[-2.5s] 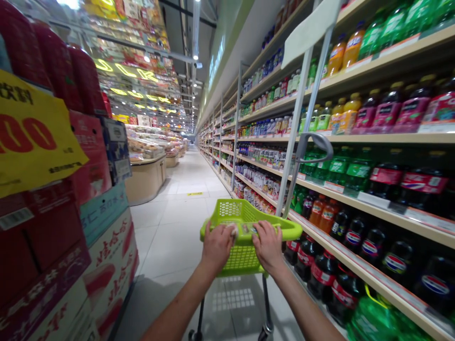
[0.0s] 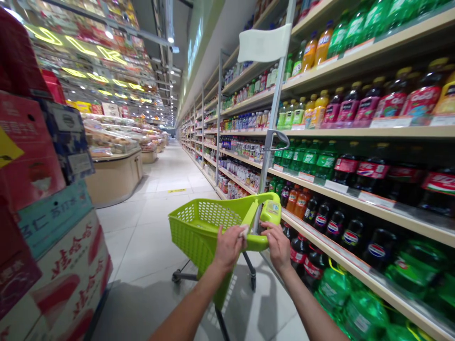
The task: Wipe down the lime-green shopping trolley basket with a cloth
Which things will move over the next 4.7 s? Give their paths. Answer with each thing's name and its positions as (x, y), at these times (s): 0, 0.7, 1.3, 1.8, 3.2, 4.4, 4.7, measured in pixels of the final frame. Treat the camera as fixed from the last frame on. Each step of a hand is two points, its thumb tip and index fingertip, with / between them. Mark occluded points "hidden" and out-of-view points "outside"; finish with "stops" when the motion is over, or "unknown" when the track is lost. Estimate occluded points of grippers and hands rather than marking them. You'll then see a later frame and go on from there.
small whitish cloth: (243, 233) (259, 233) (237, 232) (220, 233) (248, 258) (271, 224) (251, 232)
left hand: (238, 237)/(244, 229) (251, 239)/(257, 230) (231, 240)/(237, 230) (215, 240)/(222, 229) (222, 256)/(223, 234) (212, 263)/(214, 238) (207, 263)/(209, 240)
right hand: (268, 232)/(261, 236) (277, 229)/(269, 234) (276, 226)/(272, 231) (277, 227)/(272, 228) (252, 274)/(244, 270) (268, 248)/(261, 238) (263, 245)/(254, 237)

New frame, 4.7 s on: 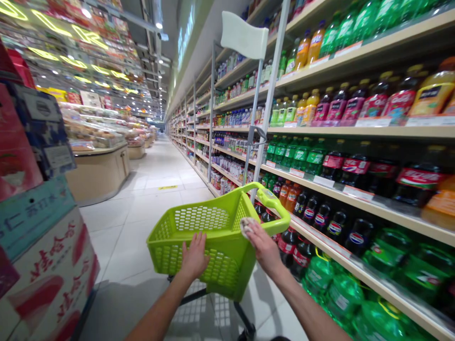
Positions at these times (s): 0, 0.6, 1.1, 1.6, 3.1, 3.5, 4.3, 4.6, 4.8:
lime-green shopping trolley: (213, 241) (214, 242) (218, 240) (222, 237) (225, 236) (224, 237) (220, 233) stops
small whitish cloth: (247, 226) (279, 214) (272, 215) (260, 217) (184, 264) (203, 260) (227, 238) (233, 243) (236, 252)
left hand: (203, 257)/(204, 235) (197, 260)/(198, 237) (194, 262)/(196, 240) (200, 266)/(204, 241) (159, 277)/(172, 247) (171, 274)/(184, 247) (195, 265)/(206, 241) (197, 264)/(207, 239) (201, 263)/(210, 238)
right hand: (258, 238)/(250, 231) (274, 226)/(266, 219) (265, 229)/(259, 223) (255, 230)/(248, 224) (180, 278)/(174, 274) (202, 272)/(195, 267) (229, 255)/(222, 248) (238, 258)/(230, 250) (238, 257)/(231, 250)

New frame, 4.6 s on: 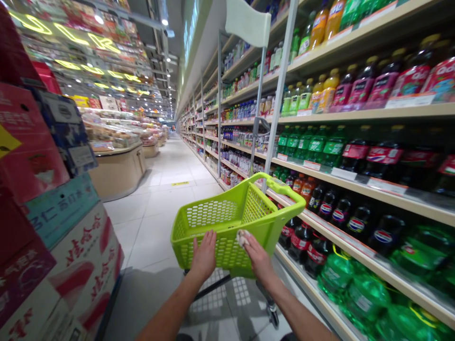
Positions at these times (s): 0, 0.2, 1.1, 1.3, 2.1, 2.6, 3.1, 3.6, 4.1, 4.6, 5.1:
small whitish cloth: (242, 238) (246, 246) (279, 220) (286, 214) (258, 215) (269, 207) (253, 220) (245, 226) (272, 206) (240, 226) (239, 239)
left hand: (207, 257)/(216, 233) (211, 256)/(220, 232) (212, 255)/(219, 233) (213, 256)/(219, 233) (213, 257)/(219, 232) (214, 259)/(220, 233) (216, 259)/(221, 233) (198, 260)/(203, 234) (191, 262)/(196, 238) (195, 279)/(201, 250) (204, 272)/(212, 248)

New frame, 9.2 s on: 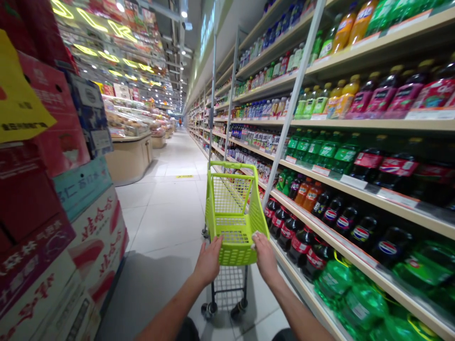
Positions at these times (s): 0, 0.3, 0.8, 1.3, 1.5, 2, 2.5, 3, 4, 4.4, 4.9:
lime-green shopping trolley: (235, 216) (236, 214) (236, 214) (236, 212) (236, 212) (232, 216) (229, 222) (226, 223) (231, 221) (236, 224) (230, 221)
small whitish cloth: (257, 237) (232, 240) (256, 237) (266, 232) (262, 233) (277, 232) (258, 243) (254, 243) (241, 217) (210, 204) (225, 211)
left hand: (212, 261)/(222, 239) (210, 258)/(219, 233) (219, 250)/(225, 231) (221, 246)/(231, 235) (225, 245)/(232, 242) (241, 259)/(250, 242) (223, 246)/(235, 226) (214, 244)/(222, 222) (200, 224)/(209, 207) (189, 220)/(200, 205) (193, 220)/(198, 201)
right hand: (253, 247)/(246, 236) (238, 250)/(229, 239) (258, 244)/(249, 234) (266, 244)/(257, 232) (266, 245)/(259, 233) (285, 244)/(274, 233) (269, 259)/(257, 243) (263, 263)/(252, 248) (248, 234)/(240, 219) (210, 216)/(204, 203) (230, 223)/(222, 212)

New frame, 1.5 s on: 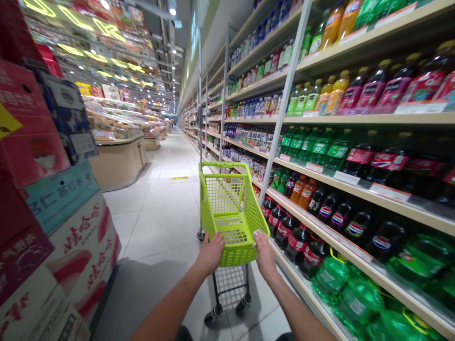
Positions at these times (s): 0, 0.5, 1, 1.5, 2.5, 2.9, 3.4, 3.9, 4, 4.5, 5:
lime-green shopping trolley: (230, 214) (226, 219) (223, 225) (220, 226) (224, 224) (228, 228) (223, 225) stops
small whitish cloth: (257, 235) (273, 233) (252, 246) (248, 247) (234, 220) (201, 208) (218, 214) (265, 225) (239, 221) (205, 243) (236, 226)
left hand: (218, 249)/(225, 246) (235, 263)/(244, 245) (216, 250)/(228, 229) (206, 249)/(215, 226) (190, 229)/(201, 211) (179, 226)/(191, 209) (183, 226)/(188, 205) (194, 230)/(202, 212) (192, 230)/(201, 212) (168, 246)/(177, 222) (200, 239)/(208, 219)
right hand: (261, 247)/(254, 235) (280, 245)/(269, 234) (263, 262)/(252, 246) (257, 267)/(245, 252) (242, 236)/(233, 222) (202, 220)/(195, 207) (223, 226)/(215, 215) (267, 237)/(259, 224) (241, 234)/(233, 220) (209, 252)/(199, 243) (242, 246)/(232, 234)

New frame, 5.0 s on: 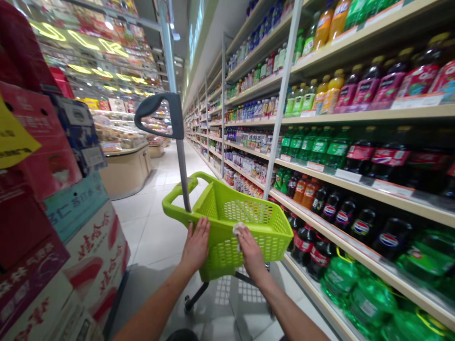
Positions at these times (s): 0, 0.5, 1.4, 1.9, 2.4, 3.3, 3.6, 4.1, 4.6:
small whitish cloth: (239, 229) (256, 227) (286, 236) (285, 247) (272, 270) (246, 261) (239, 250) (218, 248) (188, 247)
left hand: (204, 243)/(211, 223) (218, 241)/(226, 224) (225, 246)/(233, 229) (225, 248)/(232, 229) (216, 244)/(222, 223) (210, 245)/(217, 226) (206, 250)/(213, 230) (177, 260)/(186, 236) (164, 254)/(171, 229)
right hand: (245, 249)/(235, 237) (260, 248)/(250, 237) (290, 256)/(280, 243) (290, 258)/(279, 245) (277, 270)/(266, 259) (250, 262)/(240, 252) (242, 258)/(230, 248) (220, 255)/(208, 247) (188, 252)/(178, 246)

